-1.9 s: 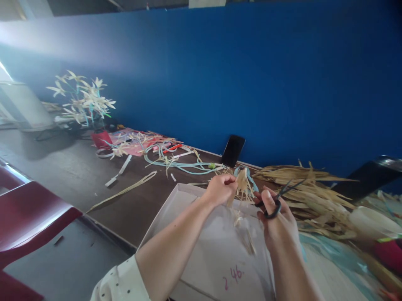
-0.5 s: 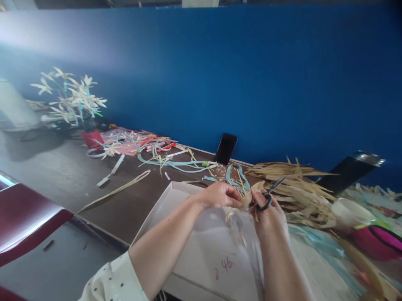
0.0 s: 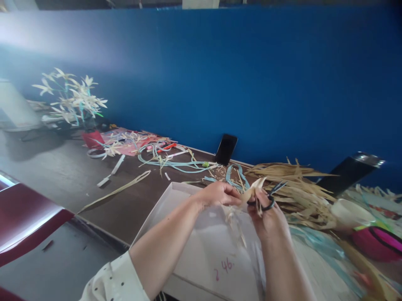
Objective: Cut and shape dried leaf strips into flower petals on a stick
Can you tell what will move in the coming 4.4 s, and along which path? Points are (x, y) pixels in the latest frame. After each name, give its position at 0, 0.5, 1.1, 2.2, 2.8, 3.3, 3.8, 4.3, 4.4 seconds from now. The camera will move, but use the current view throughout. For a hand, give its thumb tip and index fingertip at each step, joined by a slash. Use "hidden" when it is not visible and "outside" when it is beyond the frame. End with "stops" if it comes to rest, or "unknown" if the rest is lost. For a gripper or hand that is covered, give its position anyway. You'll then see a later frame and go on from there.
black-handled scissors: (269, 196) (236, 199) (232, 200) (234, 199) stops
dried leaf piece: (251, 191) (221, 158) (222, 160) (220, 162) (221, 162) (226, 161) stops
left hand: (242, 202)/(240, 199) (223, 172)/(221, 173) (226, 174)/(224, 176) (227, 175)/(226, 177) (226, 174)/(226, 177) (227, 177)/(226, 179) stops
right hand: (256, 189)/(257, 190) (229, 198)/(225, 195) (225, 200)/(221, 193) (226, 198)/(222, 191) stops

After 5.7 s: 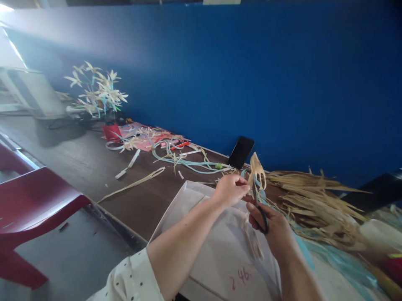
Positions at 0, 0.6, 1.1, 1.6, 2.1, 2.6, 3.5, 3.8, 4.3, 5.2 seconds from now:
left hand: (249, 187)/(248, 188) (252, 191)/(249, 191) (254, 191)/(250, 192) (248, 179)/(247, 182) (246, 179)/(244, 183) (246, 179)/(244, 180) (246, 178)/(244, 179) (246, 177)/(243, 180) (241, 172)/(238, 174) (245, 179)/(243, 180)

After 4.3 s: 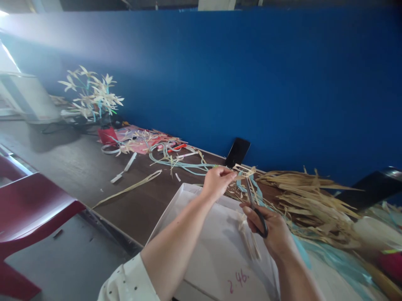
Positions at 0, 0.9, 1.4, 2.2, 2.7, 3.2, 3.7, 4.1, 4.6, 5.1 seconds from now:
dried leaf piece: (246, 173) (251, 177) (257, 174) (238, 169) (239, 169) (239, 169) (238, 170) (240, 172) stops
left hand: (237, 173)/(234, 176) (240, 180)/(239, 181) (244, 188)/(243, 187) (239, 181)/(239, 182) (239, 181)/(238, 183) (240, 181)/(239, 183) (240, 181)/(239, 183) (241, 185)/(240, 186) (244, 188)/(243, 190) (244, 184)/(242, 186)
right hand: (244, 209)/(240, 205) (249, 205)/(245, 206) (251, 203)/(246, 204) (238, 210)/(236, 207) stops

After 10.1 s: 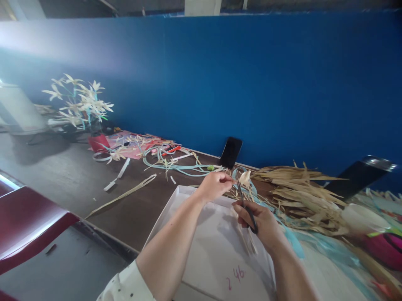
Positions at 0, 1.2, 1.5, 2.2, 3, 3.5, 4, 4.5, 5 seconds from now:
black-handled scissors: (244, 205) (266, 197) (271, 197) (285, 200) (257, 200) (250, 200) stops
dried leaf piece: (241, 179) (245, 195) (250, 206) (253, 194) (247, 186) (242, 180) stops
left hand: (231, 183)/(235, 183) (240, 187)/(237, 189) (252, 199)/(246, 201) (251, 190)/(248, 193) (246, 184)/(243, 189) (239, 179)/(238, 183) (241, 180)/(240, 184) stops
right hand: (236, 206)/(233, 206) (251, 197)/(253, 188) (256, 196)/(258, 188) (270, 196)/(274, 191) (249, 198)/(245, 192) (244, 200)/(238, 195) (239, 200)/(235, 195) stops

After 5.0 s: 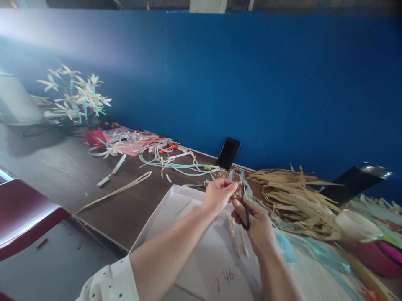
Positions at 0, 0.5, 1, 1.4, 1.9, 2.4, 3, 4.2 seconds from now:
black-handled scissors: (243, 202) (244, 202) (259, 198) (268, 200) (262, 201) (238, 207) (238, 207) (260, 200)
dried leaf piece: (239, 184) (240, 184) (241, 185) (246, 196) (242, 190) (228, 174) (228, 172) (243, 191)
left hand: (239, 183)/(238, 187) (239, 184)/(238, 187) (240, 184)/(238, 187) (248, 199)/(244, 200) (243, 187)/(240, 191) (232, 175)/(230, 179) (232, 175)/(230, 180) (247, 195)/(242, 197)
right hand: (235, 201)/(230, 198) (236, 201)/(231, 197) (246, 198)/(247, 190) (253, 197)/(257, 188) (247, 198)/(249, 191) (230, 207)/(226, 199) (229, 207)/(226, 200) (245, 201)/(247, 190)

